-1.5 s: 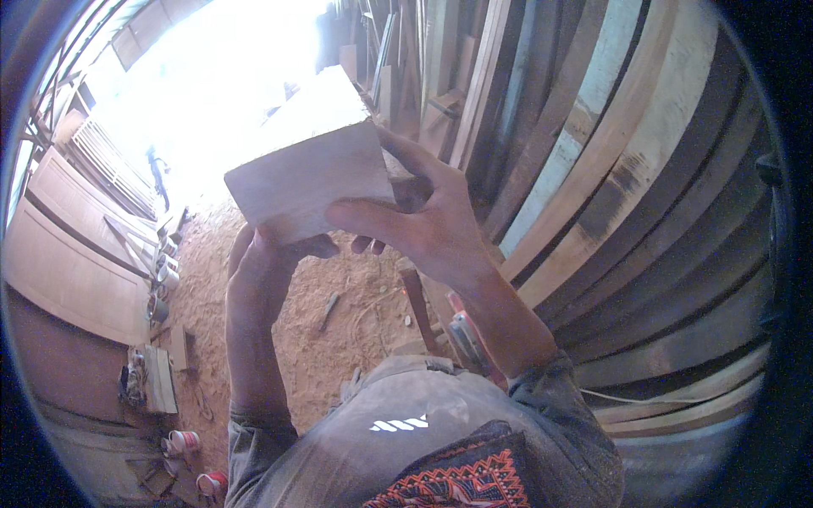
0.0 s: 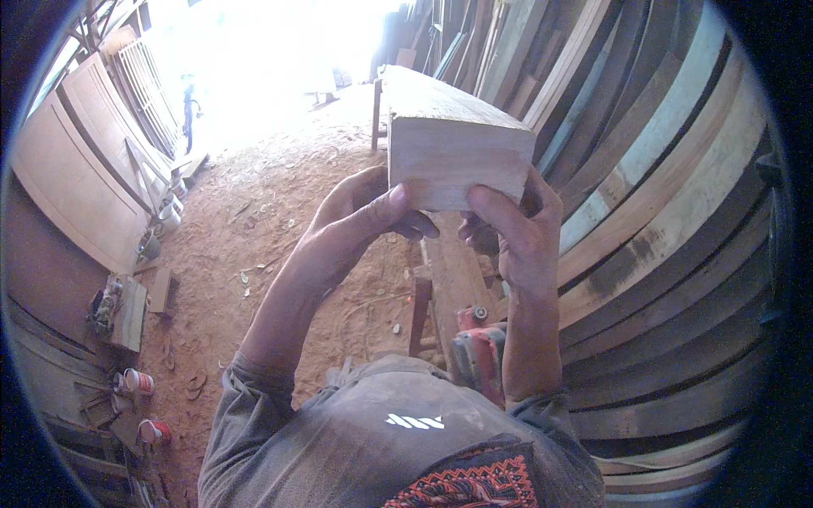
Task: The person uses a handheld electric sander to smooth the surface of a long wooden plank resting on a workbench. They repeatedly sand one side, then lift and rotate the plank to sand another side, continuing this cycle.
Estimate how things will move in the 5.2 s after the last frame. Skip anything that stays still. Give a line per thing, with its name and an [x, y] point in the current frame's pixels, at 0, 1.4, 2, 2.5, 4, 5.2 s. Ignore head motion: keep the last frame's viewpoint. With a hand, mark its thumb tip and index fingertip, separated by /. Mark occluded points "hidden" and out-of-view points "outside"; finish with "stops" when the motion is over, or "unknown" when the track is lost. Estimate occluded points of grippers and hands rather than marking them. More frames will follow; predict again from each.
long wooden plank: [438, 107] [439, 112] [383, 109] [403, 117] [399, 230] [420, 192]
red handheld electric sander: [480, 353] [480, 353] [480, 353] [480, 353] [484, 354] [441, 243]
red power cord: hidden hidden hidden hidden [513, 415] [364, 329]
left hand: [398, 187]/[423, 183] [416, 196]/[427, 190] [350, 195]/[363, 188] [364, 200]/[390, 201] [388, 332]/[403, 344] [301, 314]/[296, 311]
right hand: [471, 191]/[483, 153] [473, 200]/[489, 167] [421, 213]/[454, 155] [432, 214]/[458, 166] [492, 354]/[497, 355] [456, 208]/[455, 232]

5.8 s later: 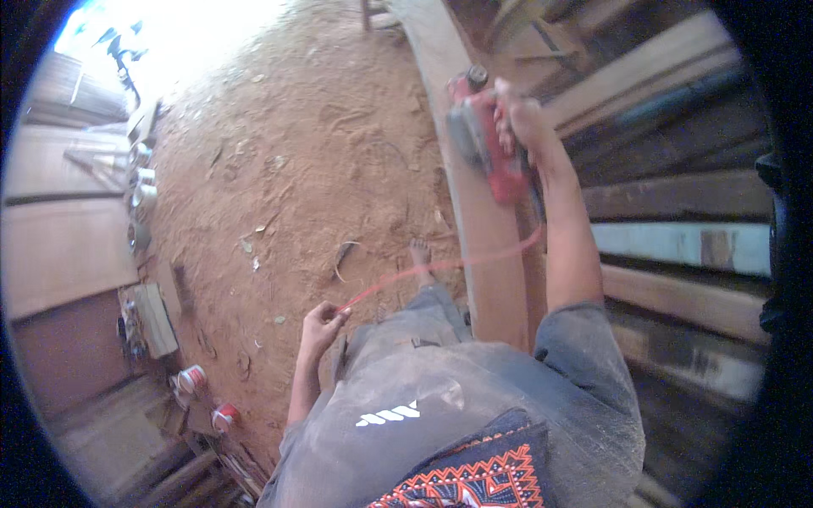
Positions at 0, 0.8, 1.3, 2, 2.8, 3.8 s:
red handheld electric sander: [486, 137] [489, 122] [500, 348] [510, 266] [509, 235] [508, 213]
red power cord: [413, 271] [422, 257] [416, 342] [430, 328] [419, 304] [431, 292]
left hand: [350, 312]/[344, 314] [337, 299]/[329, 299] [364, 336]/[359, 328] [351, 330]/[345, 327] [343, 289]/[334, 284] [342, 306]/[336, 304]
right hand: [506, 86]/[501, 120] [503, 73]/[494, 104] [523, 349]/[513, 372] [547, 227]/[537, 258] [543, 211]/[532, 242] [534, 156]/[513, 174]

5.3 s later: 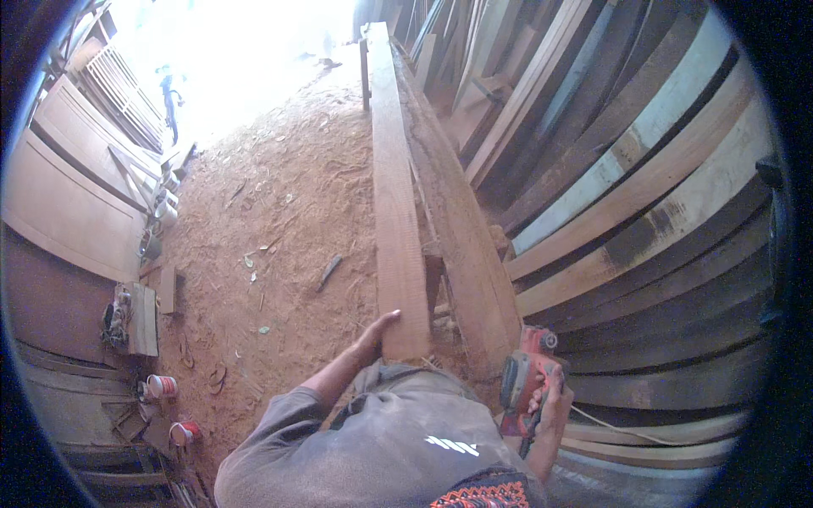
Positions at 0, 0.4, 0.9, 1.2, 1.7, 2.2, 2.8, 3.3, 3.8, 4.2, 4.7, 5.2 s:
long wooden plank: [394, 184] [408, 185] [390, 79] [390, 77] [416, 72] [428, 75] [449, 88] [455, 98] [450, 84] [448, 86] [434, 149] [428, 230]
red handheld electric sander: [530, 381] [525, 371] [523, 370] [525, 371] [524, 367] [523, 372] [525, 365] [521, 364] [515, 368] [517, 369] [519, 371] [524, 389]
left hand: [394, 313]/[408, 320] [372, 296]/[400, 292] [287, 241]/[357, 164] [302, 234]/[364, 160] [372, 235]/[416, 163] [393, 238]/[429, 156] [483, 233]/[478, 147] [493, 240]/[496, 171] [433, 244]/[468, 171] [429, 248]/[464, 174] [378, 270]/[433, 231] [419, 316]/[441, 323]
right hand: [560, 367]/[541, 380] [545, 362]/[530, 374] [535, 358]/[526, 368] [534, 356]/[527, 367] [537, 352]/[530, 362] [537, 355]/[530, 365] [542, 351]/[534, 362] [532, 352]/[527, 363] [521, 353]/[520, 365] [522, 356]/[522, 369] [524, 361]/[524, 370] [542, 386]/[533, 399]

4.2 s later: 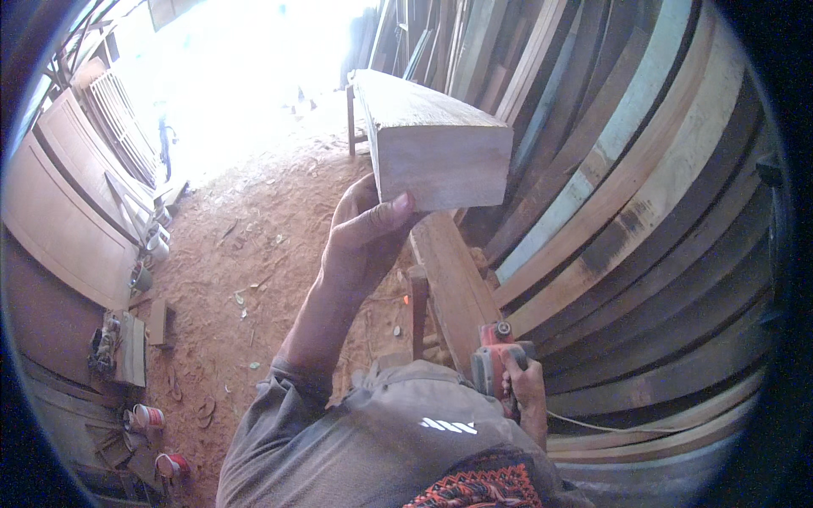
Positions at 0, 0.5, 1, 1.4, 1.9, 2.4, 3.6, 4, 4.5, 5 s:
long wooden plank: [413, 109] [404, 153] [408, 241] [421, 254] stops
red handheld electric sander: [502, 366] [504, 369] [510, 383] [479, 366] [418, 230] [453, 343] [380, 122] [379, 101] [371, 79] [363, 67]
red power cord: hidden hidden hidden [505, 436] [463, 305] [364, 377] [369, 227] [352, 180] [353, 151] [351, 128]
left hand: [398, 194]/[424, 162] [365, 237]/[408, 220] [405, 325]/[427, 336] [425, 395]/[423, 393] [472, 369]/[472, 363] [305, 336]/[301, 332] [306, 230]/[303, 237] [293, 174]/[290, 180] [302, 148]/[300, 154] [305, 130]/[302, 137]
right hand: [505, 352]/[506, 366] [508, 358]/[509, 369] [528, 376]/[521, 392] [498, 366]/[494, 385] [425, 196]/[431, 220] [476, 345]/[474, 367] [387, 111]/[389, 122] [386, 90]/[387, 99] [376, 71]/[377, 78] [364, 57]/[365, 64]

